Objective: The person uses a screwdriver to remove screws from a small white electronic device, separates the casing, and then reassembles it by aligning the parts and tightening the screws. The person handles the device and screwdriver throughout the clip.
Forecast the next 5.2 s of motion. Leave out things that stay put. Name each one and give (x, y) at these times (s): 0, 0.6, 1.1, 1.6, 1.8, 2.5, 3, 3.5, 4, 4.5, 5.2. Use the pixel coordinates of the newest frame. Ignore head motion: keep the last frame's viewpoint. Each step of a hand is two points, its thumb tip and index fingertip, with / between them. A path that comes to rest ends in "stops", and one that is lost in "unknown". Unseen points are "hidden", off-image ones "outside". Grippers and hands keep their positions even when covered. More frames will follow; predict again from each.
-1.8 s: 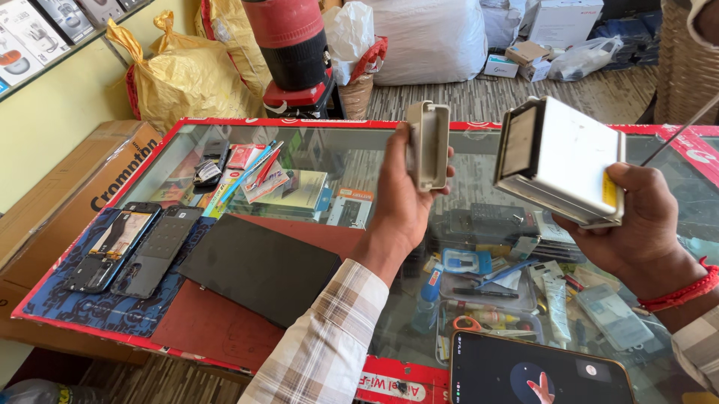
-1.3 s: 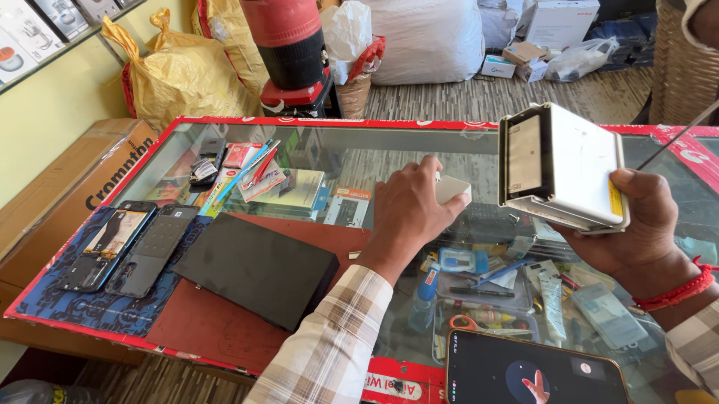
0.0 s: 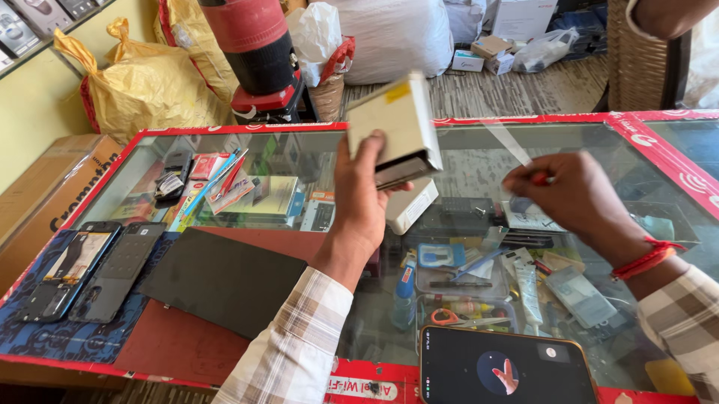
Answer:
white electronic device with yellow label: (393, 131) (358, 132) (448, 148) (443, 150) (448, 150) (443, 147) (450, 146) stops
red-handled screwdriver: (521, 157) (490, 192) (608, 126) (553, 180) (572, 178) (550, 186) (539, 195) (533, 209) (517, 220) (517, 225) (524, 222)
left hand: (377, 135)/(378, 122) (338, 135)/(339, 130) (415, 151)/(435, 140) (419, 152)/(431, 140) (424, 155)/(432, 140) (423, 152)/(422, 133) (432, 150)/(424, 126) (431, 147)/(423, 125) stops
right hand: (510, 185)/(512, 181) (499, 232)/(505, 224) (506, 188)/(509, 181) (489, 201)/(494, 188) (497, 197)/(501, 189) (499, 199)/(498, 183) (505, 189)/(511, 182) (502, 195)/(507, 176) (504, 196)/(509, 185) stops

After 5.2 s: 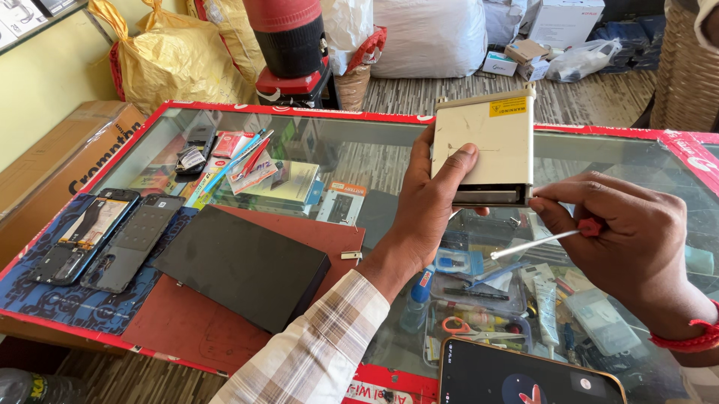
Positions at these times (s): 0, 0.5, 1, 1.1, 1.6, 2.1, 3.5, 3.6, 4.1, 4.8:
white electronic device with yellow label: (484, 146) (487, 148) (487, 146) (489, 147) (454, 139) (406, 130) (413, 130) (410, 130) (400, 125) (408, 124)
red-handled screwdriver: (555, 237) (547, 240) (550, 250) (551, 257) (586, 166) (589, 161) (557, 163) (562, 163) (555, 165) (554, 186)
left hand: (466, 148)/(453, 119) (469, 151)/(455, 120) (466, 147)/(457, 122) (470, 148)/(461, 124) (438, 138)/(430, 126) (392, 127)/(397, 123) (400, 126)/(403, 123) (400, 125)/(397, 117) (391, 118)/(393, 118) (397, 120)/(394, 107)
right hand: (538, 205)/(546, 197) (537, 204)/(542, 198) (539, 204)/(550, 194) (540, 203)/(550, 197) (565, 186)/(575, 168) (605, 162)/(589, 164) (597, 172)/(579, 166) (600, 175)/(587, 159) (587, 175)/(590, 159) (588, 215)/(594, 191)

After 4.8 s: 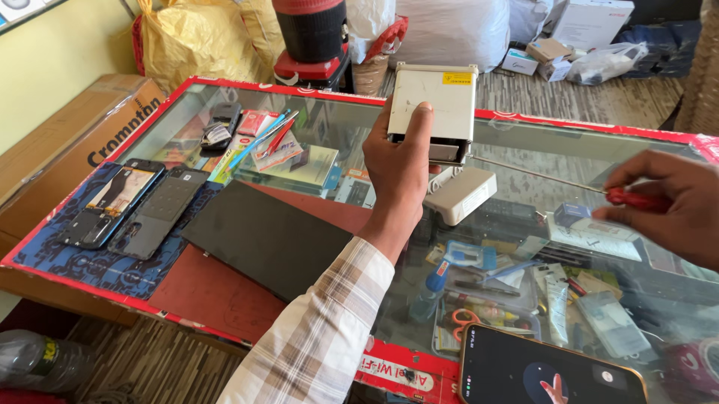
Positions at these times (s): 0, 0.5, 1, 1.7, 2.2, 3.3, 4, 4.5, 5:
white electronic device with yellow label: (434, 112) (441, 115) (433, 116) (440, 115) (437, 117) (457, 109) (451, 109) (454, 109) (524, 146)
red-handled screwdriver: (573, 185) (570, 195) (569, 188) (560, 201) (593, 189) (586, 200) (578, 195) (594, 169) (672, 160)
left hand: (424, 107)/(420, 95) (430, 108)/(422, 96) (426, 110)/(423, 103) (432, 110)/(428, 104) (430, 108)/(429, 109) (447, 106)/(439, 87) (445, 105)/(435, 91) (440, 105)/(444, 108) (512, 151)/(519, 143)
right hand: (605, 217)/(613, 193) (604, 209)/(604, 199) (604, 212)/(598, 203) (578, 214)/(584, 230) (607, 201)/(607, 188) (627, 189)/(602, 222) (611, 209)/(599, 215) (613, 190)/(622, 187) (627, 181)/(604, 190)

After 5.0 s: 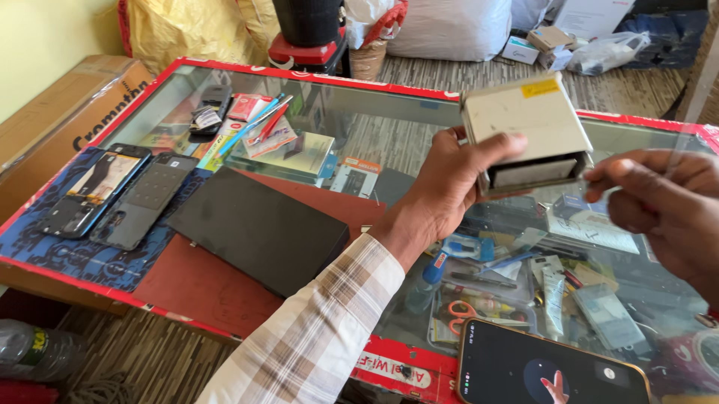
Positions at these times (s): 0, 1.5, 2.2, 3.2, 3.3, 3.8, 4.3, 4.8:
white electronic device with yellow label: (526, 135) (521, 166) (530, 162) (529, 161) (528, 161) (522, 145) (517, 146) (525, 134)
red-handled screwdriver: (676, 151) (597, 150) (625, 129) (620, 129) (618, 128) (616, 120) (602, 124) (610, 118)
left hand: (513, 140)/(520, 133) (495, 124)/(500, 141) (492, 109)/(511, 148) (491, 113)/(508, 146) (492, 112)/(509, 145) (503, 114)/(480, 137) (532, 115)/(460, 123) (517, 132)/(462, 109)
right hand: (628, 172)/(605, 181) (584, 200)/(576, 213) (609, 174)/(598, 194) (608, 175)/(594, 194) (604, 178)/(592, 191) (609, 157)/(596, 181) (596, 160)/(582, 189) (589, 168)/(579, 179)

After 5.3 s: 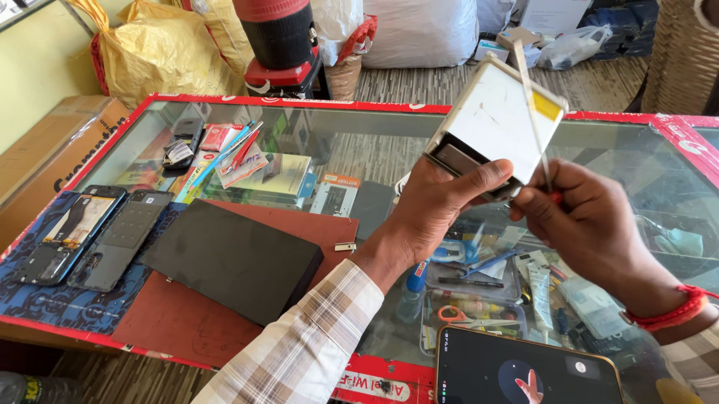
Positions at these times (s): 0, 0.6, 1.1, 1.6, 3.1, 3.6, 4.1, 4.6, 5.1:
white electronic device with yellow label: (499, 126) (380, 98) (358, 96) (364, 94) (371, 92) (341, 92) (331, 91) (337, 96) (326, 96)
red-handled screwdriver: (538, 140) (487, 165) (478, 179) (478, 179) (462, 191) (464, 182) (447, 197) (449, 198) (463, 191)
left hand: (504, 171)/(497, 134) (373, 110)/(387, 116) (351, 106)/(373, 112) (358, 105)/(379, 110) (359, 111)/(379, 102) (350, 107)/(354, 89) (330, 104)/(349, 86) (330, 108)/(356, 88) (318, 107)/(338, 86)
right hand: (523, 194)/(521, 202) (529, 198)/(502, 178) (530, 202)/(503, 193) (530, 202)/(504, 194) (490, 218)/(487, 197) (515, 198)/(495, 189) (497, 211)/(467, 228) (495, 219)/(478, 202) (499, 214)/(502, 193)

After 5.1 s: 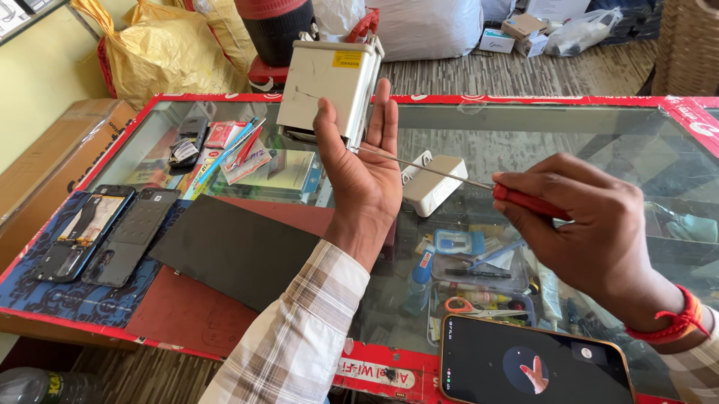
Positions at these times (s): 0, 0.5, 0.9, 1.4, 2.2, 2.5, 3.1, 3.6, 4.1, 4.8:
white electronic device with yellow label: (328, 91) (338, 89) (338, 90) (494, 146) (507, 148) (519, 152) (599, 108) (580, 116) (599, 105) (551, 131)
white plastic end cap: (434, 183) (434, 183) (434, 183) (434, 183) (434, 183) (434, 183) (434, 183) (434, 183) (434, 183) (453, 112)
red-handled screwdriver: (466, 182) (471, 186) (543, 180) (548, 116) (531, 92) (537, 82) (676, 43) (642, 53) (672, 54) (600, 73)
left hand: (319, 102)/(340, 81) (326, 97)/(348, 77) (325, 102)/(359, 87) (471, 126)/(472, 169) (472, 135)/(473, 169) (427, 104)/(445, 149) (513, 250)/(513, 247) (496, 243)/(509, 248) (438, 164)/(403, 143) (447, 119)/(431, 114)
right hand: (504, 204)/(506, 182) (493, 213)/(508, 183) (546, 164)/(539, 162) (554, 148)/(532, 164) (562, 160)/(553, 181) (577, 159)/(561, 184) (651, 139)/(619, 146) (633, 140)/(599, 152) (651, 137)/(613, 148) (602, 150)/(578, 164)

